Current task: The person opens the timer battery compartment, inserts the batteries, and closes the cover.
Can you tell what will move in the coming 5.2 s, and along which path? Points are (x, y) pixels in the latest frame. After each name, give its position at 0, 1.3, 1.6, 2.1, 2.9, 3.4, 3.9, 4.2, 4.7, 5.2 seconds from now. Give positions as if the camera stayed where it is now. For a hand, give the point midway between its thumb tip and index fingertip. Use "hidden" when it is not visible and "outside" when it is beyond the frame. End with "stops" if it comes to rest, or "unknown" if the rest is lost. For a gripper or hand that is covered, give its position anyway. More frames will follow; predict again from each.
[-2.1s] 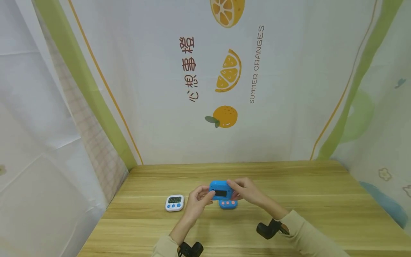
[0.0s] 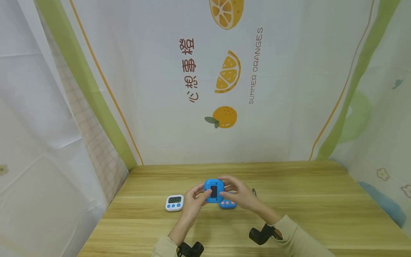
blue battery cover: (221, 190) (225, 195) (226, 195) (226, 196) (233, 213) (232, 225) stops
right hand: (216, 186) (220, 191) (219, 191) (221, 192) (228, 210) (227, 223) (228, 223) (238, 206) (252, 191) (251, 193)

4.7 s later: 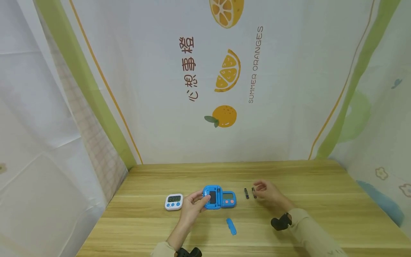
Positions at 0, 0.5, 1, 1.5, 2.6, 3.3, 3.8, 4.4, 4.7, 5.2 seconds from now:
black AAA battery: (254, 193) (254, 191) (256, 191) (250, 184) (219, 193) (218, 195) (220, 196) (222, 197) (223, 198) (220, 200)
right hand: (251, 190) (250, 192) (251, 194) (246, 185) (215, 196) (214, 199) (215, 197) (218, 198) (219, 199) (220, 201)

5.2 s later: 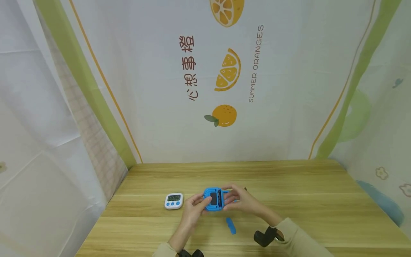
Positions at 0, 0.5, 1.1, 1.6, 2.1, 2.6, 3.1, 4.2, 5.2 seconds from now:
blue battery cover: (231, 226) (231, 226) (232, 226) (233, 223) (230, 204) (224, 199) (222, 199) (224, 204) (219, 195)
right hand: (220, 200) (227, 221) (226, 226) (228, 218) (226, 200) (220, 194) (220, 195) (220, 200) (219, 200)

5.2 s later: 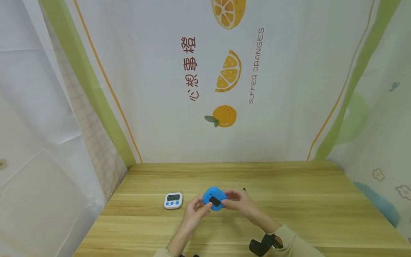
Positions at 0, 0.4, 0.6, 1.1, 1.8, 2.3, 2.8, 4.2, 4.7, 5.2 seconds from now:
blue digital timer: (215, 199) (217, 203) (216, 205) (211, 203) (200, 197) (198, 197) stops
blue digital timer: (227, 198) (227, 198) (227, 198) (227, 198) (227, 198) (227, 198) (227, 198) (227, 200) (226, 195) (224, 189)
left hand: (207, 201) (210, 205) (209, 204) (204, 203) (193, 198) (190, 201) (191, 198) (218, 203) (218, 196) (213, 192)
right hand: (218, 200) (219, 202) (217, 206) (213, 204) (202, 198) (200, 199) (203, 197) (229, 201) (230, 196) (229, 188)

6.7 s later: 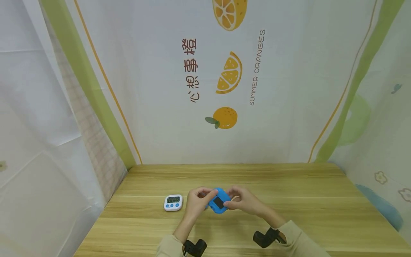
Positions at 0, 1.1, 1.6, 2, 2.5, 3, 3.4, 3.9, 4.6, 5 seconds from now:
blue battery cover: (224, 196) (226, 196) (227, 196) (227, 196) (227, 197) (233, 193) (240, 208) (241, 219) (240, 223) (240, 223)
right hand: (222, 201) (221, 192) (220, 191) (220, 192) (221, 191) (229, 191) (234, 203) (235, 216) (238, 209) (242, 195)

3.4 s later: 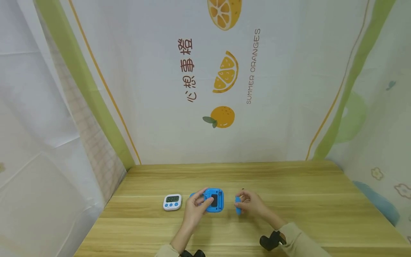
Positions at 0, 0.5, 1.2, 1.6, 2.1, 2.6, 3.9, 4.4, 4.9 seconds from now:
blue battery cover: (238, 206) (240, 217) (239, 221) stops
black AAA battery: (243, 190) (243, 190) (243, 190) (243, 190) (244, 193) (245, 193) (222, 201) stops
right hand: (233, 202) (233, 214) (236, 207) (240, 193) (240, 195) (241, 195) (217, 202) (216, 205) (217, 201)

